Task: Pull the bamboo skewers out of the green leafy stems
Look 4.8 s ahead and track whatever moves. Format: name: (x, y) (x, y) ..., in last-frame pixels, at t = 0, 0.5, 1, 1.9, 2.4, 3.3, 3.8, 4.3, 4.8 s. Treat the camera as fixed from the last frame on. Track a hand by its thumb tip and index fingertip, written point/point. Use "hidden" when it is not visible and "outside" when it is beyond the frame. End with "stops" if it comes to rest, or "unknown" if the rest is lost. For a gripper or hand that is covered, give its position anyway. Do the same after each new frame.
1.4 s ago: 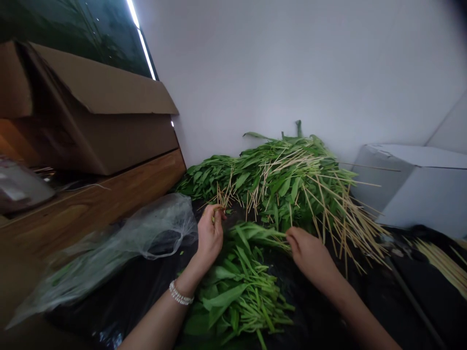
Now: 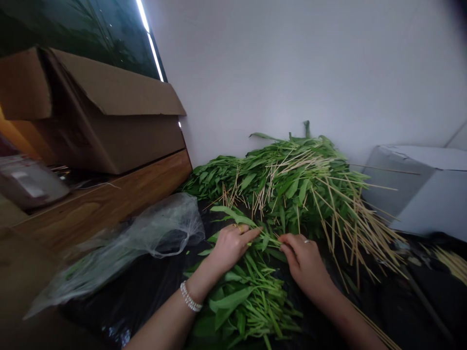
handful of green leafy stems: (261, 233) (263, 234) (274, 221) (264, 239) (278, 225) (269, 241) (265, 236) (264, 235) (273, 236)
left hand: (252, 238)/(261, 228) (246, 228)/(251, 227) (234, 216)/(238, 215) (253, 235)/(257, 234) (225, 208)/(229, 207) (262, 242)/(266, 236) (242, 222)/(246, 222) (251, 229)/(254, 226) (258, 239)/(265, 236)
right hand: (283, 246)/(278, 246) (282, 244)/(277, 247) (288, 237)/(285, 242) (279, 246)/(277, 255) (289, 235)/(282, 245) (274, 243)/(270, 257) (277, 245)/(276, 260) (280, 247)/(275, 254) (285, 242)/(287, 252)

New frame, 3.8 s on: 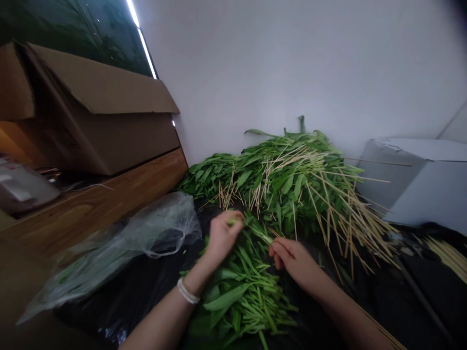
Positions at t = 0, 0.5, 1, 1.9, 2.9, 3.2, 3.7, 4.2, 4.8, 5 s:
handful of green leafy stems: (260, 232) (259, 232) (268, 233) (269, 228) (260, 235) (258, 234) (257, 226) (264, 236) (261, 235) (263, 231)
left hand: (237, 220)/(242, 220) (246, 227)/(248, 223) (253, 235)/(260, 233) (250, 233)/(255, 228) (246, 232)/(250, 229) (232, 219)/(236, 219) (235, 218)/(238, 217) (252, 238)/(255, 233) (233, 221)/(237, 220) (226, 212)/(231, 212)
right hand: (272, 241)/(271, 256) (275, 243)/(270, 250) (280, 238)/(282, 248) (283, 236)/(284, 243) (276, 243)/(273, 249) (276, 242)/(272, 246) (279, 241)/(275, 240) (275, 244)/(270, 241) (277, 242)/(275, 250) (279, 241)/(279, 250)

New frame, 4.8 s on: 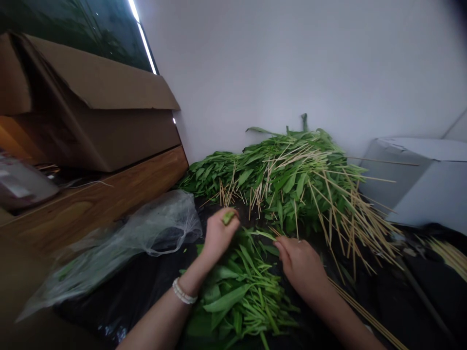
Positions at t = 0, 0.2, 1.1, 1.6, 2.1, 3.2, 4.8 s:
handful of green leafy stems: (263, 234) (264, 230) (264, 242) (263, 241) (261, 248) hidden hidden
left hand: (234, 219)/(238, 219) (228, 211)/(232, 211) (248, 233)/(249, 231) (260, 237)/(263, 234) (259, 247)/(265, 245) (277, 289)/(279, 254) unknown
right hand: (278, 242)/(276, 249) (281, 240)/(280, 249) (280, 246)/(277, 255) (272, 245)/(271, 250) (273, 249)/(272, 254) (300, 250)/(292, 254) (289, 245)/(289, 244)

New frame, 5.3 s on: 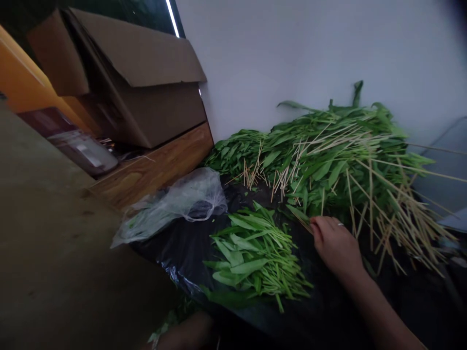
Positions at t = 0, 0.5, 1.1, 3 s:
clear plastic bag: (175, 205) (175, 205) (168, 202) (190, 225)
right hand: (315, 226)/(313, 225) (293, 244)/(290, 236) (183, 248)/(173, 249) (201, 257)/(197, 254)

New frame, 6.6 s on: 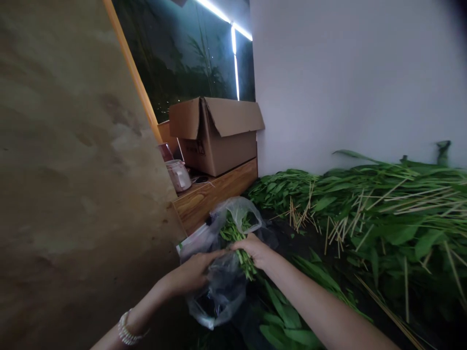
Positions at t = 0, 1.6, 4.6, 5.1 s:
large bunch of long leafy greens: (239, 243) (277, 225) (315, 202) (315, 202)
black plastic sheet: (247, 321) (247, 321) outside (350, 349)
pile of short trimmed greens: (303, 306) (303, 306) (274, 278) (283, 252)
right hand: (228, 238)/(229, 238) (265, 227)/(263, 223) unknown

